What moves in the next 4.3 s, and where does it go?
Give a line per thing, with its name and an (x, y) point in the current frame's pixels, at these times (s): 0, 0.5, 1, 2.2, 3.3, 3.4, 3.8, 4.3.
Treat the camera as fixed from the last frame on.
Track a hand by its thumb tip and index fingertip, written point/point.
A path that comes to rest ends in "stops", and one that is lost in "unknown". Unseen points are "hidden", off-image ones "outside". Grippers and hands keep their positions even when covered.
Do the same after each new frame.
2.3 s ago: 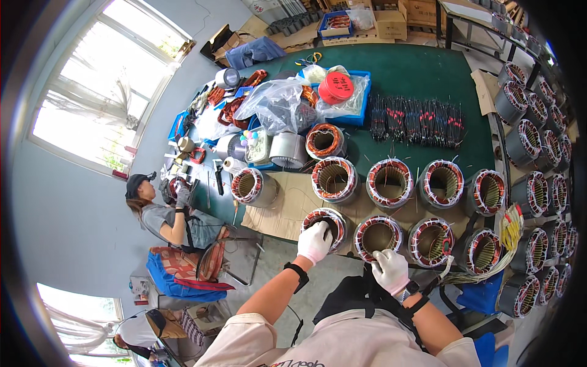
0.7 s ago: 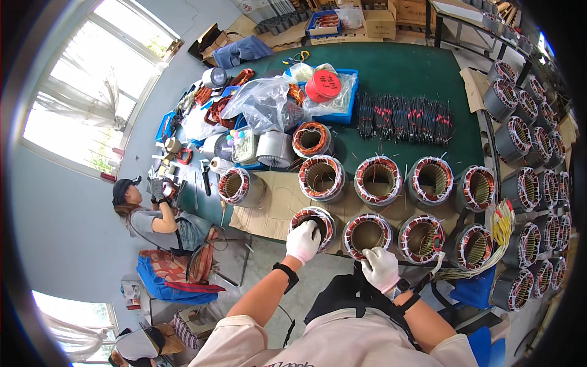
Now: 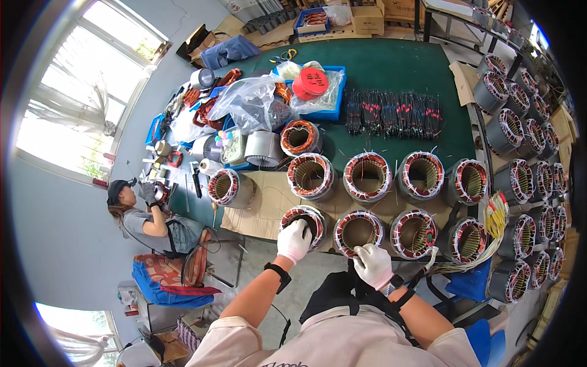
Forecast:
left hand: (308, 229)/(305, 225) (307, 228)/(305, 225) (308, 228)/(306, 225) (310, 224)/(310, 219) (308, 221)/(313, 216) (306, 223)/(310, 216) (396, 244)/(398, 234) (466, 209)/(461, 209)
right hand: (356, 258)/(357, 249) (356, 259)/(357, 249) (357, 258)/(358, 249) (353, 282)/(368, 268) (353, 287)/(359, 284) (355, 282)/(363, 279) (447, 276)/(446, 272) (502, 203)/(491, 199)

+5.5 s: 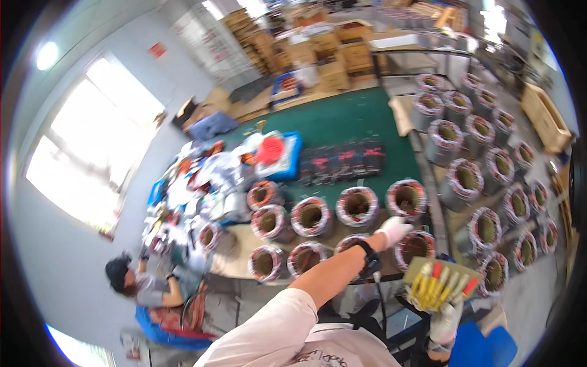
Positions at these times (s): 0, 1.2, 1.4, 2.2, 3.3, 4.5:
test board with yellow and red clips: (438, 284) (245, 292) (242, 288) (251, 301) (244, 308) (236, 295)
gray stator with laced copper windings: (216, 239) (216, 239) (216, 239) (214, 238) (236, 256) (226, 256)
left hand: (405, 229)/(406, 227) (268, 268)/(279, 261) (229, 266)/(228, 259) (220, 257)/(214, 241) (239, 273)/(237, 269) (229, 275)/(232, 269)
right hand: (444, 302)/(451, 271) (261, 300)/(270, 277) (257, 297)/(265, 278) (265, 318)/(266, 300) (254, 320)/(259, 309) (249, 303)/(260, 291)

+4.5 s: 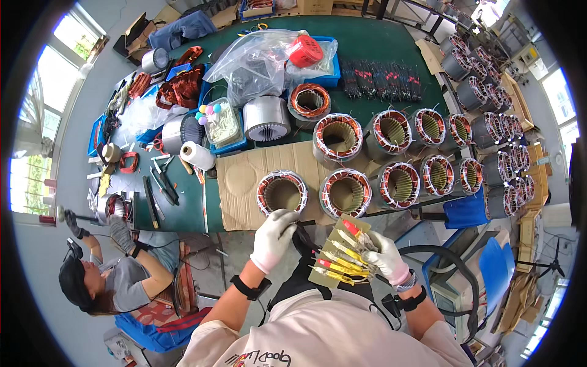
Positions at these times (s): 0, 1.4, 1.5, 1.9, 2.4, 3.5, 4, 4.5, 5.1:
test board with yellow and red clips: (341, 252) (335, 248) (334, 247) (329, 240) (330, 241) (332, 232) (334, 233) (331, 226) (327, 230)
left hand: (290, 226)/(293, 215) (291, 230)/(290, 219) (283, 226)/(284, 216) (303, 232)/(301, 230) (306, 236)/(301, 233) (314, 256)/(320, 248) (273, 223)/(280, 225) (300, 234)/(299, 230) (306, 251)/(311, 249)
right hand: (360, 256)/(354, 235) (360, 232)/(355, 217) (359, 230)/(354, 216) (345, 247)/(352, 209) (345, 245)/(348, 210) (342, 272)/(341, 274) (339, 253)/(332, 241) (336, 247)/(329, 232) (337, 267)/(332, 267)

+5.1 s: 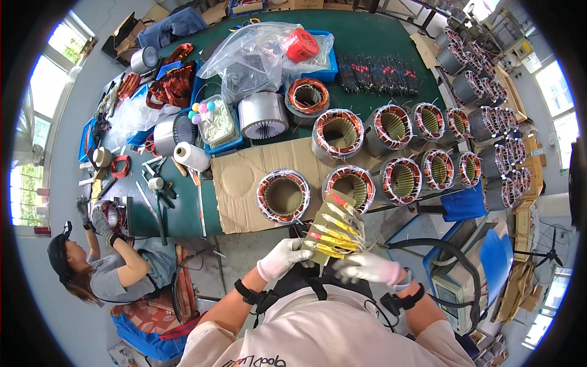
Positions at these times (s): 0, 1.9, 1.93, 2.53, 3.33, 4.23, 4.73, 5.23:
left hand: (313, 251)/(317, 249) (294, 185)/(297, 177) (295, 188)/(299, 180) (307, 195)/(308, 191) (285, 190)/(285, 183) (210, 182)/(218, 171) (300, 177)/(305, 164) (299, 224)/(303, 217)
right hand: (345, 266)/(339, 267) (349, 221)/(344, 209) (348, 220)/(344, 208) (349, 212)/(345, 201) (347, 212)/(343, 200) (350, 208)/(343, 198) (348, 215)/(344, 191) (348, 225)/(342, 192)

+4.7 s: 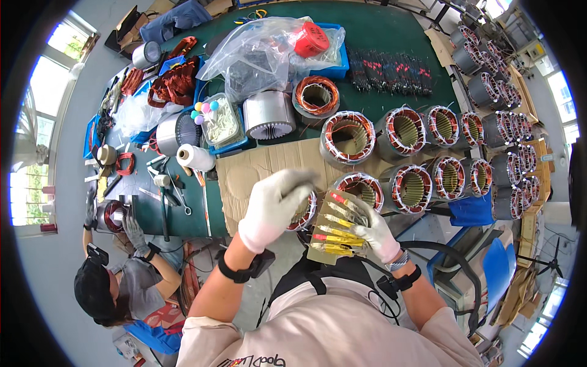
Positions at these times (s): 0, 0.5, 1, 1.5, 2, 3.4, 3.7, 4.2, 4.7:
left hand: (304, 192)/(308, 177) (303, 232)/(307, 225) (309, 235)/(310, 227) (278, 187)/(276, 177) (291, 240)/(294, 232) (304, 231)/(306, 227) stops

